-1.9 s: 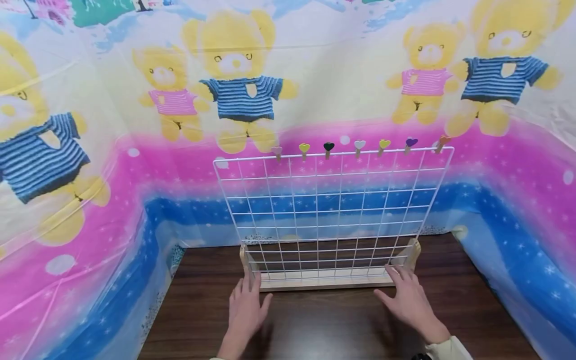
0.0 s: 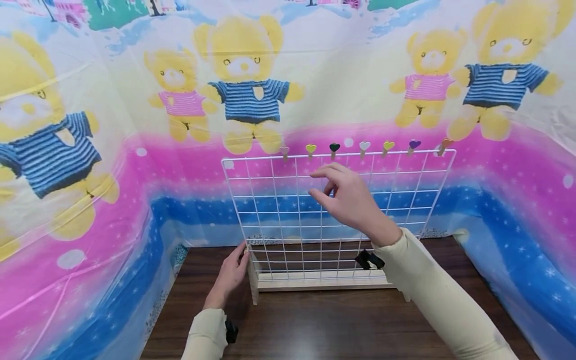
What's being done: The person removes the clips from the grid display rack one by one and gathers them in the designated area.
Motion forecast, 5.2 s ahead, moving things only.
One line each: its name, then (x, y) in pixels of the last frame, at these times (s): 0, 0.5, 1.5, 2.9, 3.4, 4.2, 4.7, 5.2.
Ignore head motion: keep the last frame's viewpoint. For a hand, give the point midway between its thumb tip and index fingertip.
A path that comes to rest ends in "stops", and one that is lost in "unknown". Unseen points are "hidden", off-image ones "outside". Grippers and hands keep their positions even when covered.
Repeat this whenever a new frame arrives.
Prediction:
pink heart clip: (284, 153) (284, 153) (285, 152) (290, 163) (298, 211) (306, 281) (307, 303) (303, 313)
right hand: (303, 185) (280, 153) (273, 154) (279, 164) (290, 210) (297, 270) (299, 293) (297, 305)

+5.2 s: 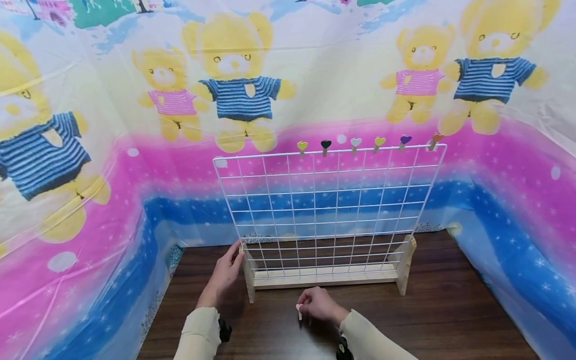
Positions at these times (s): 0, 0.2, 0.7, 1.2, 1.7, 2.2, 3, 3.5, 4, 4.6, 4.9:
right hand: (293, 302) (293, 304) (294, 308) (293, 305) (295, 303) (298, 280) (298, 226) (299, 184) (296, 149) stops

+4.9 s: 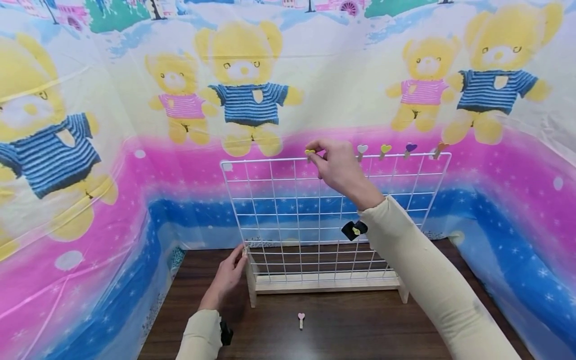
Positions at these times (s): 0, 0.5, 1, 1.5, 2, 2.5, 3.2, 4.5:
yellow heart clip: (310, 154) (310, 152) (314, 184) (310, 231) (310, 274) (315, 299) (317, 316) (313, 318)
right hand: (298, 156) (300, 153) (304, 182) (300, 228) (302, 269) (306, 292) (309, 308) (305, 310)

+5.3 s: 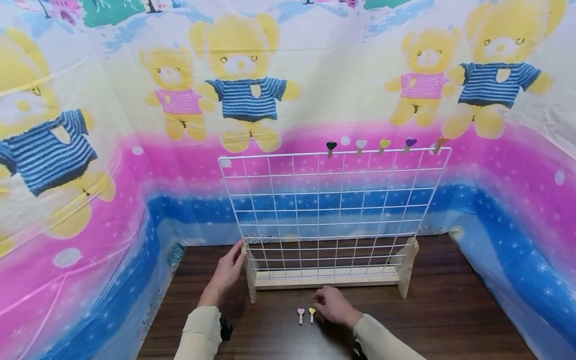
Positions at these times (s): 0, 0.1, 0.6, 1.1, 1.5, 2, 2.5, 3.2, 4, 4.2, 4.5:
dark green heart clip: (331, 148) (331, 148) (331, 148) (331, 148) (331, 148) (331, 148) (331, 148) (331, 147) (332, 182) (330, 199) (331, 224)
right hand: (307, 297) (308, 292) (315, 258) (317, 219) (322, 178) (323, 148) (318, 146) (319, 147) (321, 180) (320, 197) (320, 221)

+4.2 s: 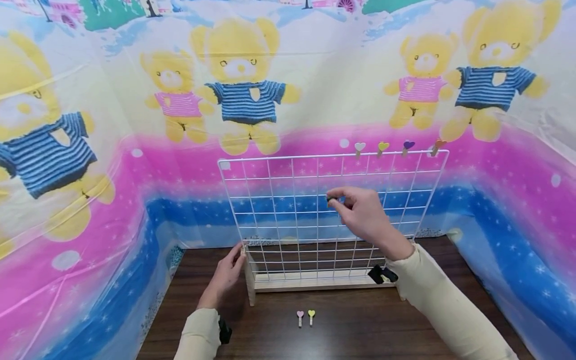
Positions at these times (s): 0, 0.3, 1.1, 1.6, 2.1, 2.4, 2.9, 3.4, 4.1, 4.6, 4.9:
dark green heart clip: (329, 201) (330, 226) (324, 285) (323, 307) (324, 313) stops
right hand: (319, 199) (319, 223) (316, 279) (315, 299) (315, 305) (316, 304) (316, 304) (315, 303) (315, 303) (317, 297) (322, 282)

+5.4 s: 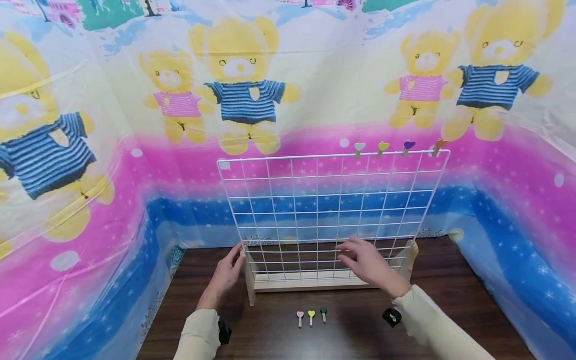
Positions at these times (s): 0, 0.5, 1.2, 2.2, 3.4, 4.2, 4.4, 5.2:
white heart clip: (359, 149) (359, 149) (359, 149) (360, 149) (362, 181) (347, 246) (343, 258) (339, 297)
right hand: (330, 250) (336, 211) (351, 154) (344, 148) (348, 179) (334, 240) (331, 253) (327, 289)

